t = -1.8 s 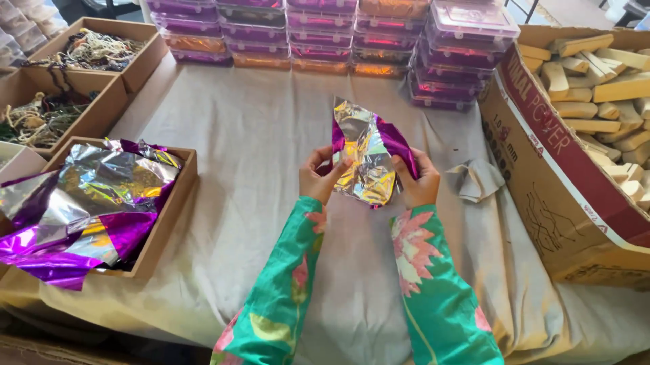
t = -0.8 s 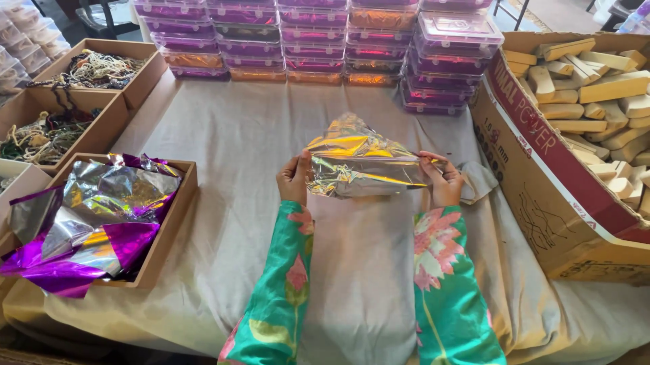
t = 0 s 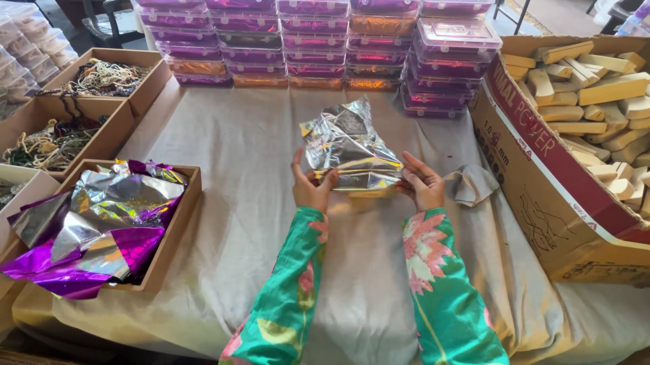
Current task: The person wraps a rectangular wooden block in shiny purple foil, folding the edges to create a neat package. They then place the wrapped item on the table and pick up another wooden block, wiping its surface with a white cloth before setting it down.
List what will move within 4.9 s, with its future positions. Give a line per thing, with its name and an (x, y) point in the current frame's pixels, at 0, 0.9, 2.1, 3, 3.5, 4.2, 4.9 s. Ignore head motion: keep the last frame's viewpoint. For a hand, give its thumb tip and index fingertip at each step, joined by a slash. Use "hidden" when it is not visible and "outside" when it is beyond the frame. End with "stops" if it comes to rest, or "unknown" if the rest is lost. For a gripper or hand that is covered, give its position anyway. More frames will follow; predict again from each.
purple and silver foil sheet: (347, 150) (339, 153) (364, 160) (369, 162) stops
rectangular wooden block: (368, 194) (368, 194) (384, 183) (373, 193) stops
left hand: (337, 172)/(301, 149) (349, 174)/(350, 166) (389, 226)/(385, 209) (353, 205)/(354, 176) (357, 202)/(351, 173) (356, 205)/(357, 181) (361, 208)/(358, 179)
right hand: (406, 172)/(407, 155) (386, 184)/(400, 159) (385, 194)/(393, 173) (377, 203)/(383, 184) (378, 204)/(387, 175) (381, 208)/(387, 175) (386, 208)/(389, 182)

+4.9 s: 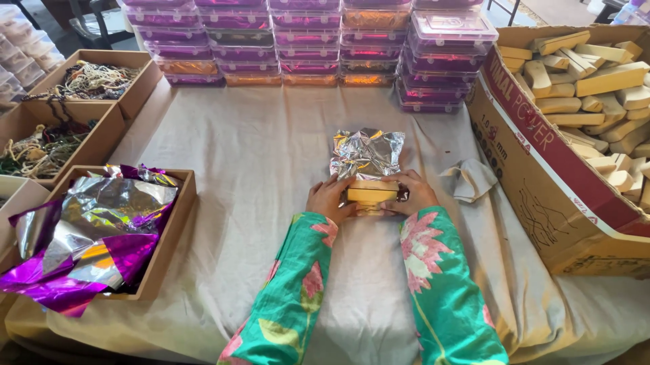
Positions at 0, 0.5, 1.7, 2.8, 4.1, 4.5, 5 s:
purple and silver foil sheet: (368, 162) (366, 164) (362, 170) (365, 176) stops
left hand: (357, 208)/(353, 178) (357, 206)/(351, 181) (360, 200)/(355, 186) (369, 197)/(361, 183) (363, 208)/(358, 185) stops
right hand: (383, 207)/(384, 180) (383, 208)/(384, 181) (381, 208)/(381, 182) (380, 204)/(382, 191) (378, 202)/(378, 187) (378, 201)/(381, 187) (382, 189)/(389, 173)

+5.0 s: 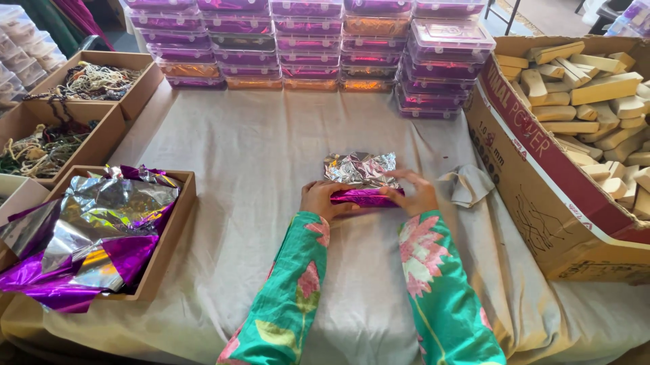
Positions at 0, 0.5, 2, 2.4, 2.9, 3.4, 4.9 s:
left hand: (357, 209)/(351, 187) (355, 199)/(336, 176) (359, 208)/(348, 183) (357, 217)/(348, 189) (355, 206)/(341, 189) (357, 203)/(338, 187) (349, 189)/(333, 192)
right hand: (381, 190)/(388, 174) (373, 205)/(373, 182) (374, 213)/(378, 184) (375, 216)/(377, 187) (378, 207)/(387, 186) (379, 206)/(388, 186) (379, 192)/(384, 179)

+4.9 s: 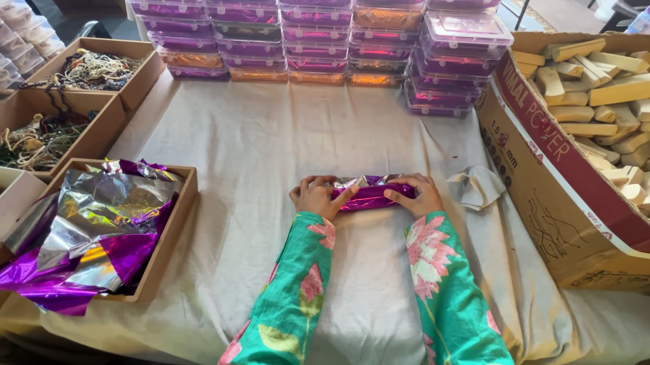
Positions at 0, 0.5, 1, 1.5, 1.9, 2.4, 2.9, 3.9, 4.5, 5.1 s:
purple and silver foil sheet: (370, 194) (370, 193) (370, 191) (372, 194) (370, 196) (374, 199) (376, 192) (277, 145) (264, 158) (253, 159)
left hand: (355, 192)/(338, 194) (345, 181)/(338, 179) (347, 178)/(324, 161) (358, 188)/(348, 164) (356, 187)/(356, 176) (377, 213)/(371, 176) (367, 207)/(368, 185) (272, 159)/(261, 153) (258, 153)/(247, 157) (239, 154)/(234, 156)
right hand: (386, 195)/(391, 182) (384, 194)/(390, 181) (383, 193)/(391, 183) (383, 191)/(394, 161) (383, 193)/(383, 175) (383, 193)/(384, 184) (386, 184)/(389, 172) (404, 177)/(408, 163) stops

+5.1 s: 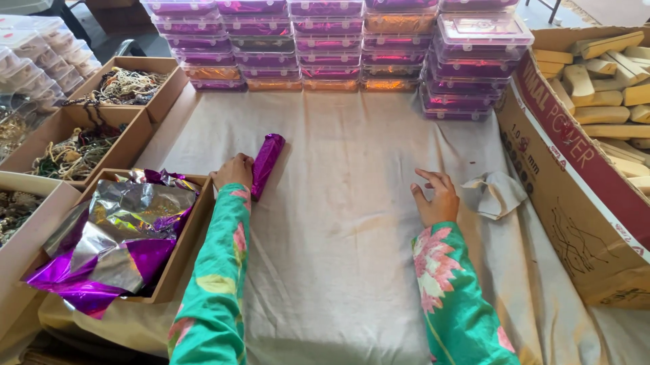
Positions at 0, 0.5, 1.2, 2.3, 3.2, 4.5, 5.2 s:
white cloth: (496, 195) (496, 195) (483, 187) (380, 193) (379, 201) (406, 220) (375, 200)
left hand: (253, 160)/(248, 162) (417, 270)/(408, 233) (378, 203)/(381, 199) (370, 187)/(366, 181) (359, 180)/(358, 176) (400, 217)/(398, 211) (363, 196)/(355, 197)
right hand: (413, 188)/(417, 170) (437, 186)/(446, 168) (472, 198)/(474, 174) (398, 185)/(397, 177) (419, 175)/(411, 171) (398, 199)/(396, 193) (602, 151)/(624, 122)

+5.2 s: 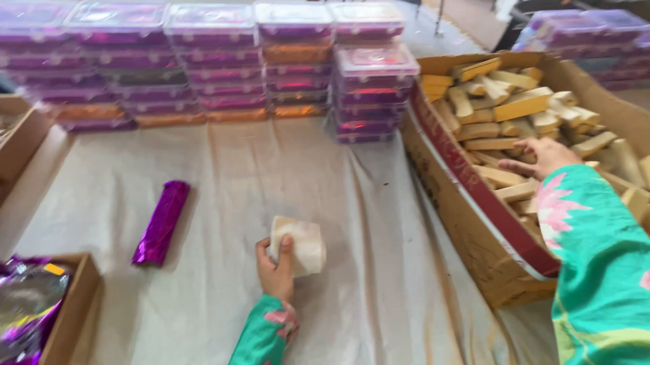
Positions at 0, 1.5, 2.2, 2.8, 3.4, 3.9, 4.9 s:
white cloth: (300, 245) (314, 247) (322, 249) (325, 249) (330, 247) (327, 242) (227, 218)
left hand: (287, 241)/(279, 240) (303, 238)/(296, 236) (313, 239)/(306, 237) (315, 240)/(309, 236) (323, 237)/(319, 235) (319, 235)/(314, 233) (230, 226)/(214, 222)
right hand: (496, 173)/(509, 147) (570, 181)/(567, 171) (525, 181)/(529, 168) (528, 199)/(540, 191) (524, 206)/(531, 194) (551, 173)/(554, 163) (324, 212)/(316, 189)

